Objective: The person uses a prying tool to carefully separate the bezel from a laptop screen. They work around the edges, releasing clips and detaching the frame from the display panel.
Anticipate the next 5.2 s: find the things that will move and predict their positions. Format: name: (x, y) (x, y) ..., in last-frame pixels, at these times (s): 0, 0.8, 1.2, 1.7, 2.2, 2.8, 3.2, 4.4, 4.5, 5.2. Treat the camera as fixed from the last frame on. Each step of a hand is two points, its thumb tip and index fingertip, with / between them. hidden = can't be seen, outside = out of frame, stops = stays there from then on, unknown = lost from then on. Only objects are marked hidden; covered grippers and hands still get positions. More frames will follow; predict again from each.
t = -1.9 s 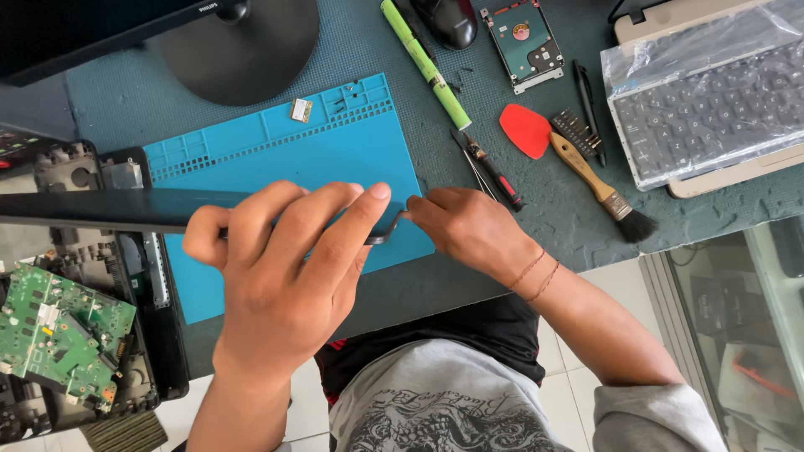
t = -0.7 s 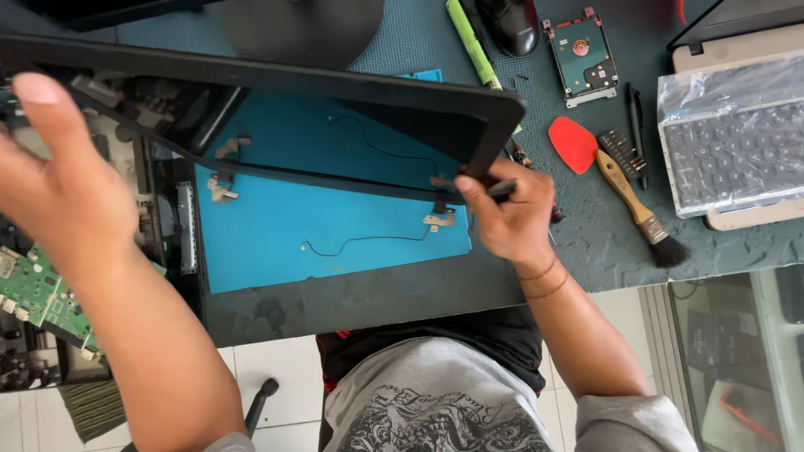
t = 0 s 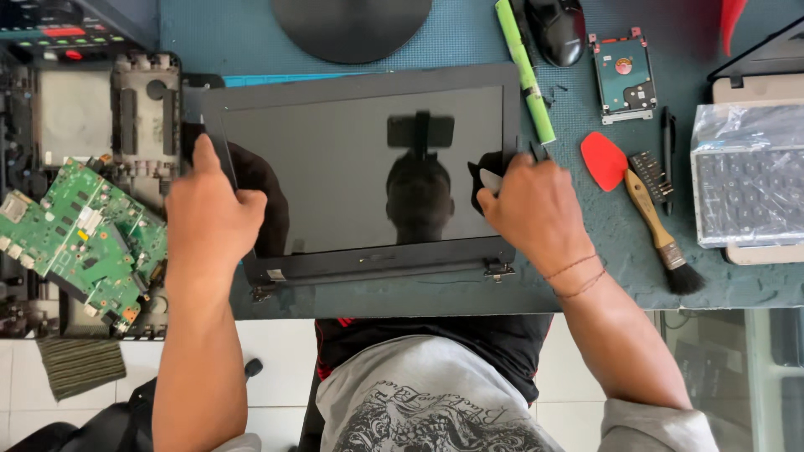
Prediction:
black laptop screen assembly: (364, 173) (371, 216) (371, 220) (371, 222) (372, 220) (372, 222) (376, 221) stops
black-handled metal pry tool: (495, 183) (485, 212) (497, 191) (439, 168) (413, 150) (417, 154) (449, 150) (428, 145) (425, 147) (441, 149)
left hand: (242, 195)/(201, 141) (256, 237)/(226, 203) (318, 186)/(308, 153) (368, 144)/(372, 142) (374, 147)/(372, 151) (390, 139)/(379, 147) (397, 140)/(392, 149) (399, 144)/(402, 132) (400, 145)/(402, 130) (400, 149)/(391, 152)
right hand: (486, 192)/(524, 183) (478, 227)/(513, 203) (486, 201)/(504, 176) (438, 176)/(431, 159) (414, 171)/(411, 159) (423, 169)/(427, 168) (454, 168)/(464, 172) (424, 168)/(430, 170) (428, 167)/(434, 169) (453, 165)/(457, 170)

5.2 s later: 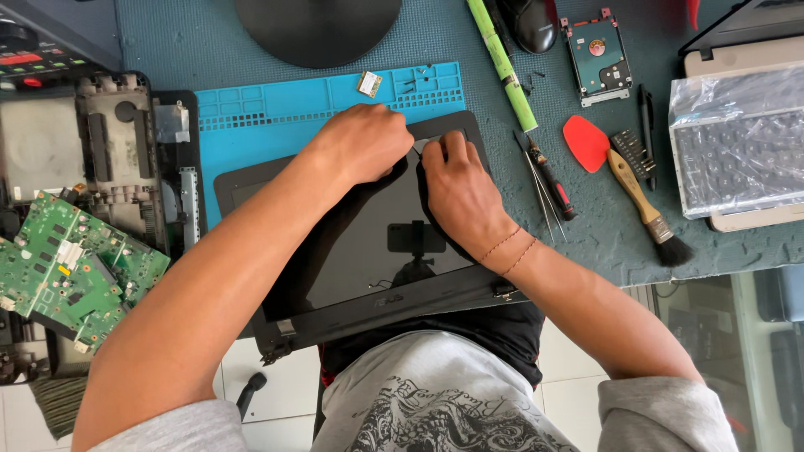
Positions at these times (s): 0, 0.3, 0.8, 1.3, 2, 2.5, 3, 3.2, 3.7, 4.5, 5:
black-handled metal pry tool: (421, 147) (431, 148) (399, 167) (384, 155) (361, 159) (361, 160) (377, 154) (378, 153) (411, 148) (435, 143) (450, 135)
left hand: (381, 150)/(371, 155) (358, 160)/(360, 147) (353, 159)/(343, 151) (361, 166)/(351, 152) (339, 169)/(328, 156) (340, 169)/(330, 156) (354, 165)/(345, 155) (355, 170)/(344, 157) (366, 156)/(357, 153) (386, 147)/(381, 149) (410, 137)/(405, 143)
right hand: (435, 162)/(439, 166) (440, 163)/(448, 169) (412, 177)/(420, 182) (393, 167)/(399, 173) (377, 164)/(384, 176) (377, 165)/(381, 174) (385, 165)/(395, 170) (385, 163)/(395, 167) (420, 157)/(431, 159) (439, 153)/(452, 157) (452, 149)/(466, 151)

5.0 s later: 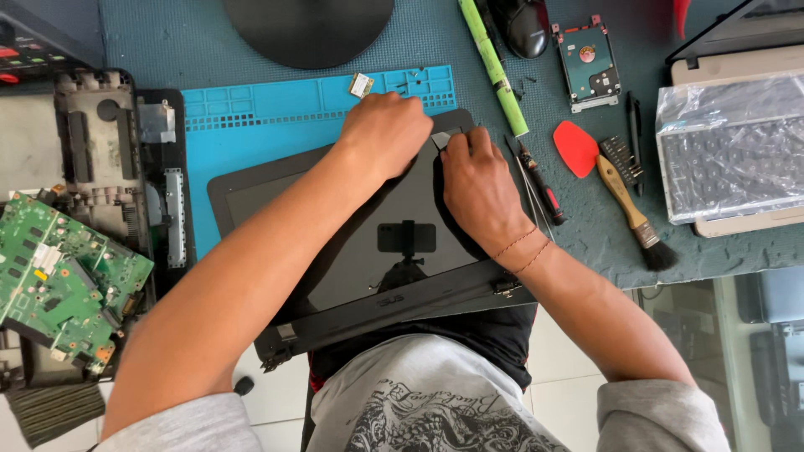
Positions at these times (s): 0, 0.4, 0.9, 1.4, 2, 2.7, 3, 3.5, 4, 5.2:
black-handled metal pry tool: (441, 141) (448, 140) (456, 134) (471, 138) (489, 143) (500, 184) stops
left hand: (401, 142)/(396, 148) (418, 134)/(419, 135) (416, 130)/(417, 139) (420, 130)/(422, 131) (446, 133)/(446, 131) (407, 135)/(416, 144) (405, 144)/(406, 136) (406, 147)/(403, 137) (403, 142)/(406, 136) (391, 145)/(404, 140)
right hand: (443, 155)/(457, 157) (445, 154)/(459, 154) (455, 148)/(469, 152) (455, 153)/(465, 153) (467, 150)/(475, 126) (453, 135)/(463, 122) (441, 136)/(452, 129) (444, 134)/(457, 133) (444, 139)/(454, 128) (446, 151)/(441, 133)

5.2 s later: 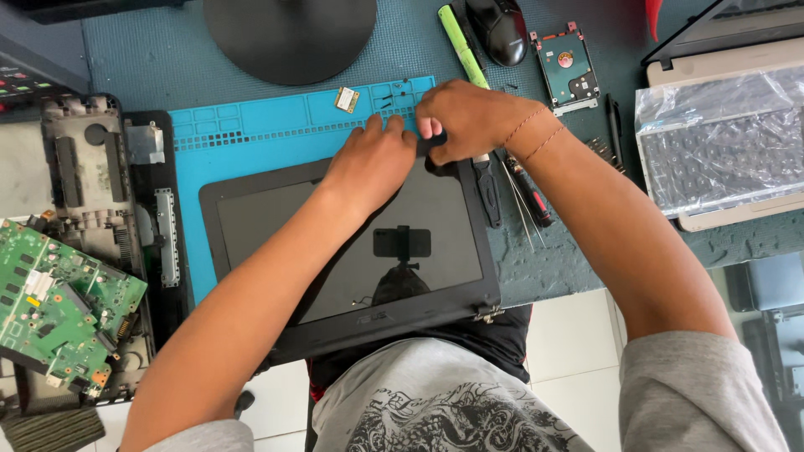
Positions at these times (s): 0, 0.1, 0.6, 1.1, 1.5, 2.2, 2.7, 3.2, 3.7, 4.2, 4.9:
left hand: (381, 154)/(394, 149) (385, 158)/(394, 151) (327, 178)/(319, 174) (334, 179)/(325, 176) (325, 184)/(326, 168) (372, 353)/(357, 314) (377, 349)/(361, 312) (355, 347)/(341, 324) (362, 355)/(359, 317) (364, 350)/(355, 300) (362, 346)/(363, 350)
right hand: (436, 158)/(430, 140) (438, 163)/(432, 143) (398, 176)/(396, 157) (377, 163)/(383, 164) (384, 163)/(384, 166) (440, 335)/(427, 298) (444, 339)/(433, 297) (447, 341)/(439, 303) (443, 338)/(431, 298) (421, 343)/(421, 344) (412, 350)/(414, 349)

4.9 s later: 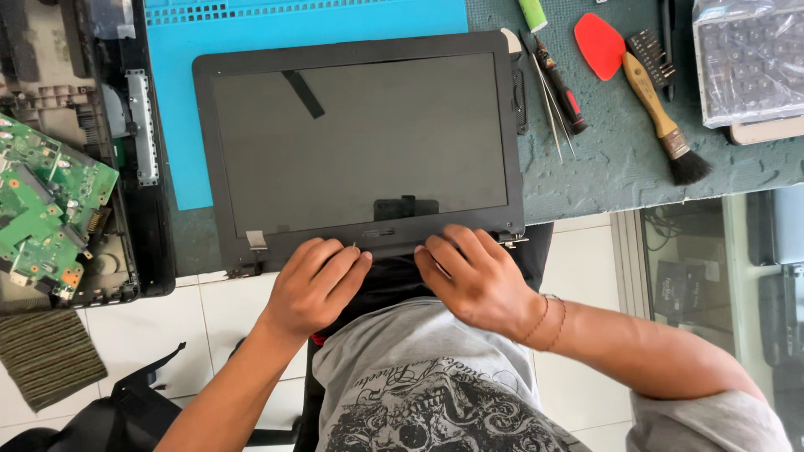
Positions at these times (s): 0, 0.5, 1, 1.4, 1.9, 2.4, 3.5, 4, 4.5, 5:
left hand: (364, 255)/(366, 261) (366, 254)/(365, 259) (367, 246)/(374, 244) (383, 255)/(360, 221) (374, 267)/(361, 227) (376, 267)/(369, 222) (381, 242)/(377, 233) (379, 255)/(382, 221) (380, 259)/(382, 226) (370, 262)/(371, 225)
right hand: (421, 256)/(424, 257) (420, 245)/(424, 257) (409, 241)/(414, 242) (419, 243)/(420, 208) (422, 259)/(413, 215) (424, 260)/(415, 214) (412, 236)/(408, 220) (421, 253)/(411, 218) (455, 261)/(453, 213) (472, 229)/(464, 213)

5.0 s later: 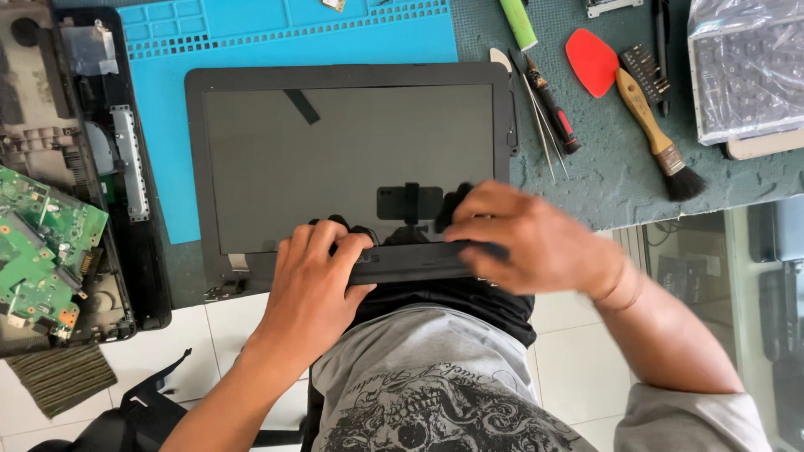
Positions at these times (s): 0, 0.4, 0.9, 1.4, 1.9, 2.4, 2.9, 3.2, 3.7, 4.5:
black laptop screen assembly: (352, 171) (347, 170) (348, 171) (344, 171) (346, 171) (349, 169) (344, 171) (342, 166) (325, 158) (324, 160)
left hand: (363, 285)/(362, 249) (429, 293)/(412, 249) (425, 279)/(421, 244) (426, 284)/(423, 247) (428, 285)/(423, 251) (432, 286)/(423, 250) (469, 276)/(462, 239) (486, 264)/(461, 225) (458, 258)/(455, 211) (459, 253)/(453, 214)
right hand: (462, 257)/(453, 240) (506, 249)/(501, 233) (506, 270)/(502, 231) (511, 260)/(487, 229) (512, 261)/(488, 228) (507, 274)/(503, 237) (505, 272)/(501, 241) (500, 239)/(520, 236) (491, 232)/(502, 230) (489, 238)/(498, 229)

